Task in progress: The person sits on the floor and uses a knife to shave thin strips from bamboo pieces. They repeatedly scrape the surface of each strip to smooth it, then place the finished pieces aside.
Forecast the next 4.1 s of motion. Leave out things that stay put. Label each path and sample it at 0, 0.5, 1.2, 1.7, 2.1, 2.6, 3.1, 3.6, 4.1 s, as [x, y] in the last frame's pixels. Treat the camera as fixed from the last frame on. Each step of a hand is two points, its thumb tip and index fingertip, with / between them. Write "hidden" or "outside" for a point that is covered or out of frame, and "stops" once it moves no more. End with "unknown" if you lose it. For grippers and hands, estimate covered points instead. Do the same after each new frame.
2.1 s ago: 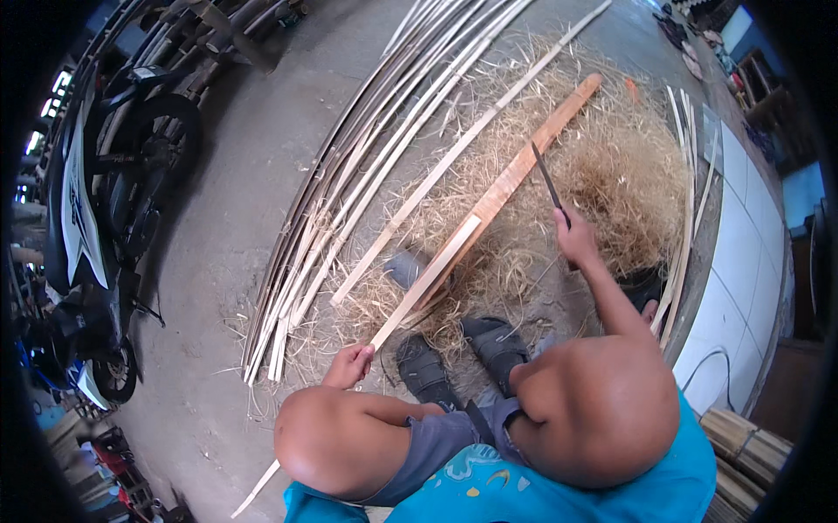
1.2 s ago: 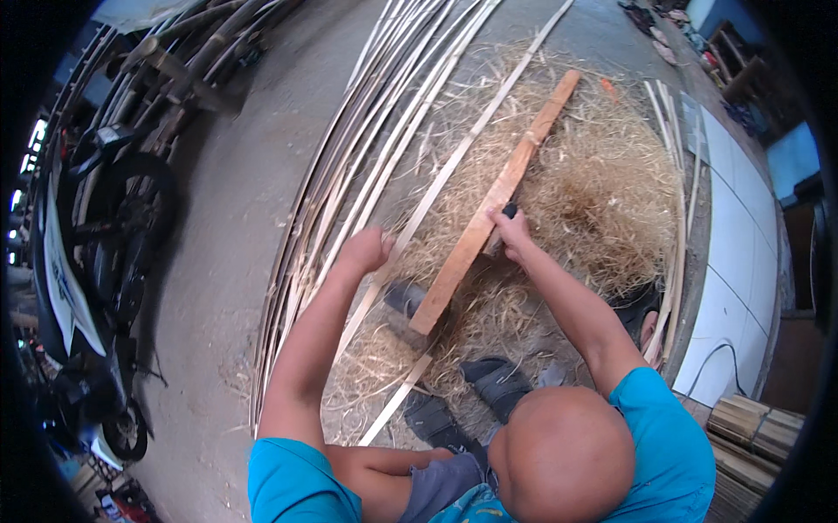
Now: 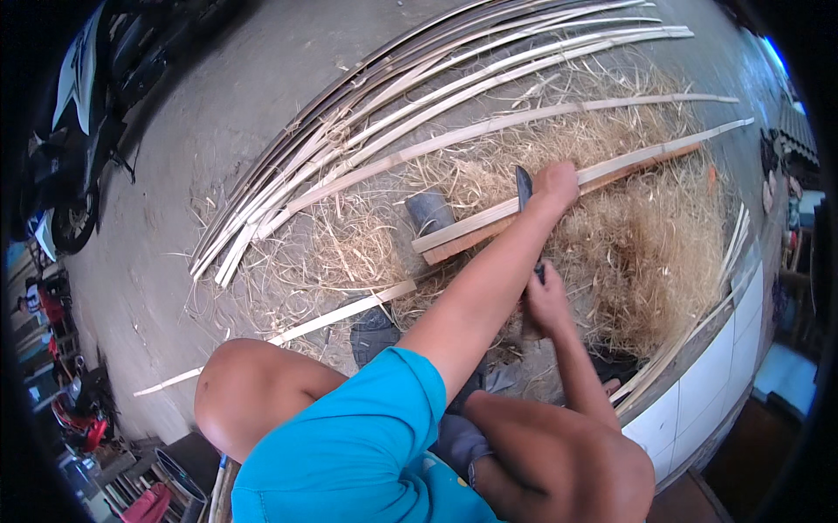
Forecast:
knife with dark handle: [526, 203] [505, 214] [502, 211] [514, 258] [451, 267] [645, 230] [535, 223] [430, 270] [586, 227]
pale bamboo strip: [596, 171] [592, 166] [596, 170] [592, 187] [575, 189] [562, 195] [570, 190] [540, 192] [545, 207]
left hand: [577, 177]/[567, 179] [592, 178]/[577, 174] [577, 178]/[575, 176] [527, 180]/[526, 180] [412, 269]/[407, 281] [362, 273]/[362, 286] [397, 267]/[393, 263] [399, 260]/[393, 278] [388, 263]/[389, 284]
right hand: [519, 275]/[515, 268] [495, 298]/[497, 285] [487, 294]/[489, 282] [494, 297]/[497, 298] [504, 290]/[514, 269] [611, 251]/[617, 244] [550, 273]/[552, 264] [492, 290]/[499, 270] [542, 269]/[555, 246]

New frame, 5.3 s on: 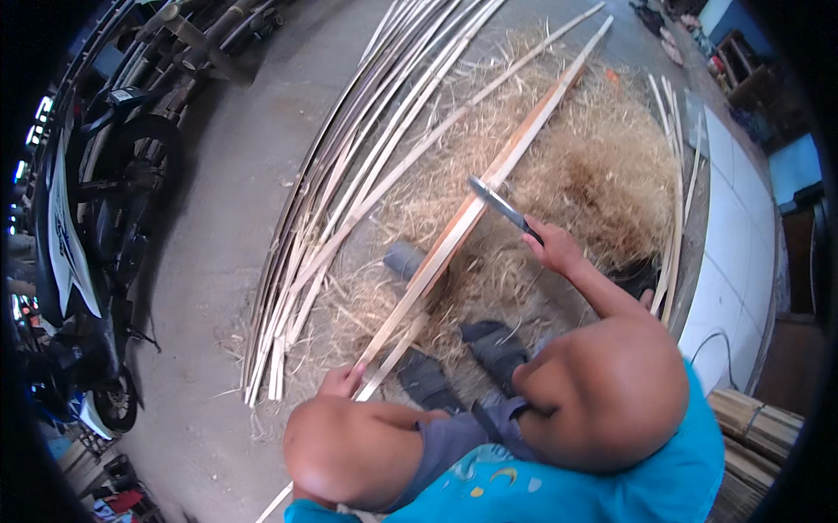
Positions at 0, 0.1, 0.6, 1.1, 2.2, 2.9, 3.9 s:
knife with dark handle: [505, 211] [446, 258] [434, 284] [519, 181] [451, 268] [425, 288] [500, 192]
pale bamboo strip: [474, 209] [450, 215] [448, 231] [450, 234] [433, 253] [423, 265] [415, 281]
left hand: [365, 363]/[362, 381] [363, 361]/[363, 379] [387, 334]/[379, 335] [381, 336]/[383, 357] [381, 346]/[374, 347] [367, 350]/[369, 368] [363, 356]/[363, 367]
right hand: [509, 252]/[506, 231] [487, 269]/[485, 251] [491, 285]/[490, 276] [514, 229]/[513, 226] [484, 282]/[485, 273] [496, 250]/[495, 233] [527, 223]/[529, 210]

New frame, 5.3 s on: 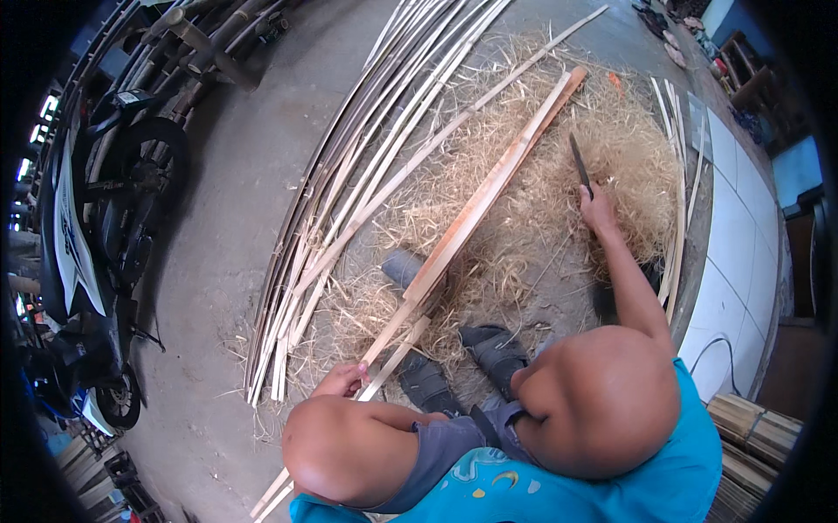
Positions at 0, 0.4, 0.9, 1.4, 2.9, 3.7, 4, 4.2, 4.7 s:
knife with dark handle: [581, 170] [525, 184] [515, 214] [449, 276] [485, 228] [536, 182] [479, 243] [562, 174] [449, 275]
pale bamboo strip: [411, 302] [415, 305] [418, 308] [406, 317] [394, 329] [381, 349] [398, 319] [397, 324] [404, 322]
left hand: [367, 357]/[370, 376] [387, 348]/[383, 356] [382, 348]/[385, 361] [383, 345]/[385, 354] [375, 352]/[377, 370] [367, 361]/[369, 371] [395, 329]/[388, 335] [387, 337]/[393, 355] [392, 339]/[395, 358]
right hand: [573, 192]/[575, 188] [534, 222]/[536, 217] [516, 251]/[519, 235] [505, 254]/[502, 236] [507, 252]/[508, 232] [548, 217]/[550, 205] [515, 270]/[514, 254] [561, 209]/[567, 200] [503, 259]/[503, 243]

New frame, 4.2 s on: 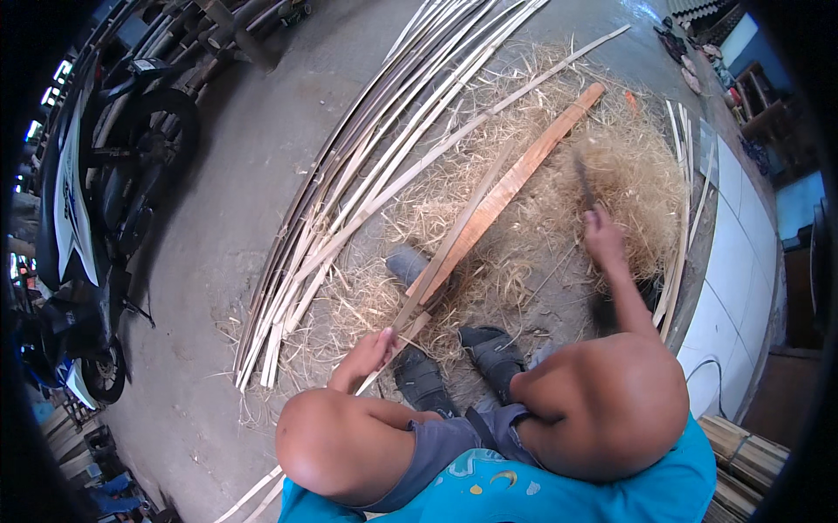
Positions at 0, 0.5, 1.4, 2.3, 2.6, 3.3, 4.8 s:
knife with dark handle: [584, 186] [461, 272] [460, 277] [506, 207] [495, 238] [458, 278] [529, 218]
pale bamboo strip: [403, 315] [414, 314] [289, 443] [324, 383] [391, 331] [395, 334] [349, 354]
bamboo strip with dark outer skin: [437, 150] [437, 150] [437, 150] [437, 150] [437, 150] [437, 150] [510, 93]
left hand: [392, 327]/[396, 346] [396, 329]/[396, 350] [433, 371]/[436, 370] [379, 334]/[381, 331] [387, 358]/[389, 364] [395, 328]/[394, 345] [411, 162]/[396, 165]
right hand: [579, 220]/[585, 212] [517, 262]/[518, 246] [507, 300]/[502, 281] [500, 299]/[497, 278] [484, 303]/[480, 280] [523, 260]/[525, 243] [504, 237]/[515, 233]

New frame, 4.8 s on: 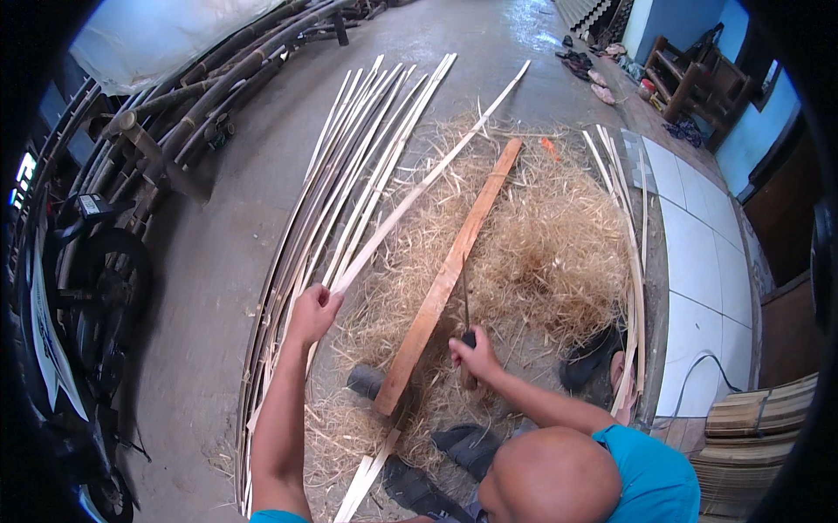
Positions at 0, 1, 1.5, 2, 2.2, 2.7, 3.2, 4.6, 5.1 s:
knife with dark handle: [466, 314] [408, 362] [424, 338] [443, 360] [450, 359] [466, 312] [407, 394] [409, 391] [462, 306]
bamboo strip with dark outer skin: [416, 194] [449, 269] [452, 270] [446, 290] [446, 290] [432, 287] [424, 309] [412, 350] [396, 377]
left hand: [337, 298]/[325, 303] [444, 294]/[443, 292] [445, 290]/[440, 285] [382, 325]/[383, 326] [351, 408]/[341, 401] [375, 419]/[385, 426] [367, 451]/[377, 464] [345, 477]/[349, 488] [336, 490]/[340, 500]
right hand: [446, 340]/[457, 331] [453, 397]/[445, 393] [456, 388]/[453, 389] [454, 380]/[455, 386] [458, 386]/[460, 386] [477, 353]/[477, 330] [455, 384]/[454, 367] [465, 374]/[458, 357] [474, 357]/[472, 341]

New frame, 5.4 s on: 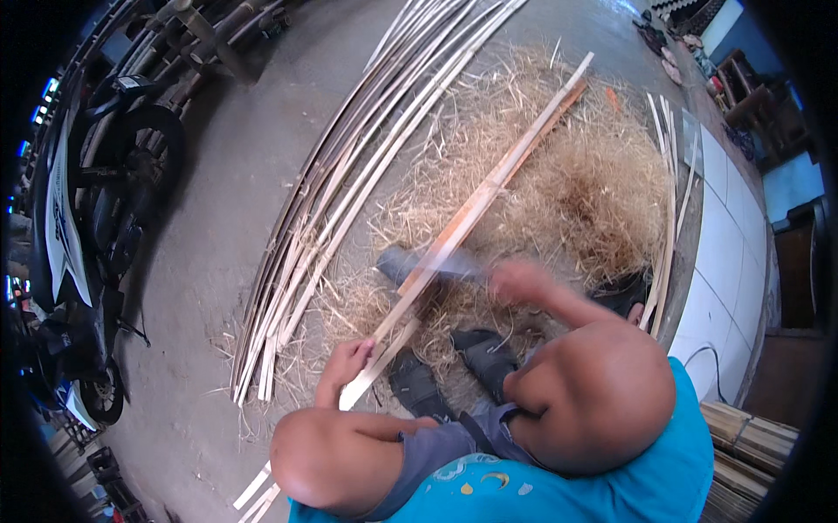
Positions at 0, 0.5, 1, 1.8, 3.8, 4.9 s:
knife with dark handle: [458, 267] [549, 188] [562, 188] [455, 266] [501, 215] [535, 183]
bamboo strip with dark outer skin: [427, 273] [434, 274] [418, 291] [400, 310] [384, 351] [388, 336]
left hand: [374, 341]/[372, 357] [335, 373]/[334, 386] [372, 343]/[365, 346] [383, 340]/[377, 344] [378, 360]/[381, 375] [387, 340]/[386, 352]
right hand: [516, 258]/[516, 248] [543, 225]/[547, 220] [558, 216]/[564, 210] [495, 288]/[491, 274] [532, 237]/[536, 227] [547, 222]/[550, 217]

